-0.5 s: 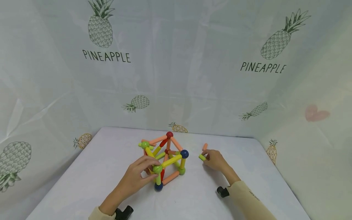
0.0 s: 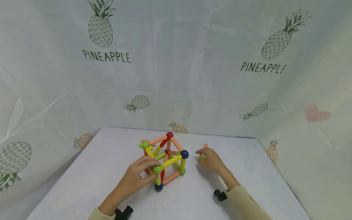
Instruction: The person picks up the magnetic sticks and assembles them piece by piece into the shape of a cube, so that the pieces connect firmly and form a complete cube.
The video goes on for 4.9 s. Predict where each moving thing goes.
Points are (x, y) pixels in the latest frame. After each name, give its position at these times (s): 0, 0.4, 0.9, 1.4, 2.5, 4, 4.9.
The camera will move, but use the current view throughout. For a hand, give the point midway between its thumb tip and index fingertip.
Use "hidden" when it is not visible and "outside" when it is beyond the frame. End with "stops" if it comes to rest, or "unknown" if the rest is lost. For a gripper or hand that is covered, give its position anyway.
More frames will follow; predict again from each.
magnetic stick-and-ball cube frame: (164, 159) (164, 160) (168, 161) (181, 160) (182, 160) (182, 161) (178, 155)
long green magnetic stick: (140, 145) (140, 145) (140, 145) (140, 145) (150, 148) (154, 159) (164, 169)
left hand: (158, 174) (158, 174) (160, 173) (170, 166) (152, 150) (151, 163) (160, 173)
right hand: (198, 158) (186, 157) (188, 160) (201, 169) (200, 168) (200, 168) (196, 160)

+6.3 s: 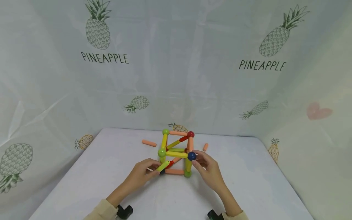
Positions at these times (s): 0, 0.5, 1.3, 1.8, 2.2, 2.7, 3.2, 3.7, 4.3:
long green magnetic stick: (163, 166) (163, 169) (170, 168) (165, 168) (158, 171) (165, 165) (169, 167) stops
left hand: (160, 172) (160, 171) (164, 170) (160, 167) (157, 176) (167, 170) (169, 171) (169, 169) (170, 168)
right hand: (194, 159) (194, 159) (194, 159) (194, 159) (192, 159) (191, 159) (191, 160) (191, 159) (206, 159)

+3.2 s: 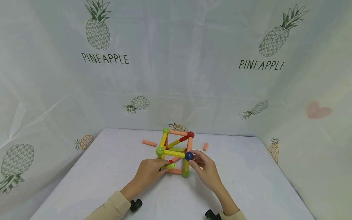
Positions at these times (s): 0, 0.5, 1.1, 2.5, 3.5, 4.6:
short green magnetic stick: hidden hidden (203, 158) (186, 166) (180, 165) (180, 160)
left hand: (170, 170) (169, 169) (171, 167) (170, 169) (173, 168) (177, 164)
right hand: (191, 159) (191, 159) (206, 158) (188, 170) (182, 168) (189, 159)

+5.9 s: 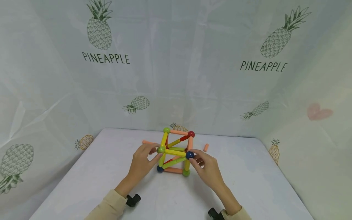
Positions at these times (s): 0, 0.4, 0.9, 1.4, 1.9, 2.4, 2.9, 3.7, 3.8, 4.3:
magnetic stick-and-ball cube frame: (175, 152) (176, 152) (180, 156) (180, 162) (179, 165) stops
long green magnetic stick: (169, 164) (170, 164) (174, 171) (181, 179) (184, 184) stops
short green magnetic stick: (180, 159) (181, 159) (186, 163) (191, 168) (193, 170) stops
left hand: (162, 154) (162, 153) (167, 161) (173, 173) (177, 178) (155, 151) (148, 144) stops
right hand: (191, 158) (192, 158) (198, 158) (203, 158) stops

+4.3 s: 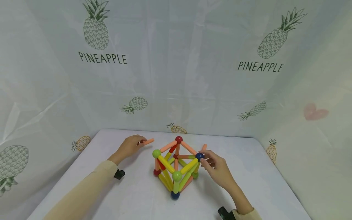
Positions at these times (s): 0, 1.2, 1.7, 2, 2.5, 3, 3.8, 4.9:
magnetic stick-and-ball cube frame: (177, 166) (171, 165) (171, 166) (168, 164) stops
long green magnetic stick: (182, 184) (173, 183) (173, 183) (168, 181) (166, 181) (163, 183) stops
short green magnetic stick: (192, 170) (185, 171) (184, 170) (180, 171) (178, 170) (176, 173) stops
long peach magnetic stick: (147, 142) (150, 138) (169, 150) (168, 148) (168, 153) (167, 153) (165, 156) (165, 155)
short peach magnetic stick: (204, 147) (204, 147) (204, 147) (204, 147) (204, 147) (204, 147) (204, 147) (189, 142)
left hand: (145, 145) (150, 141) (168, 154) (167, 153) (167, 156) (167, 156) (164, 160) (164, 160)
right hand: (201, 158) (194, 161) (194, 161) (190, 162) (188, 162) (188, 163) (206, 149) (191, 146)

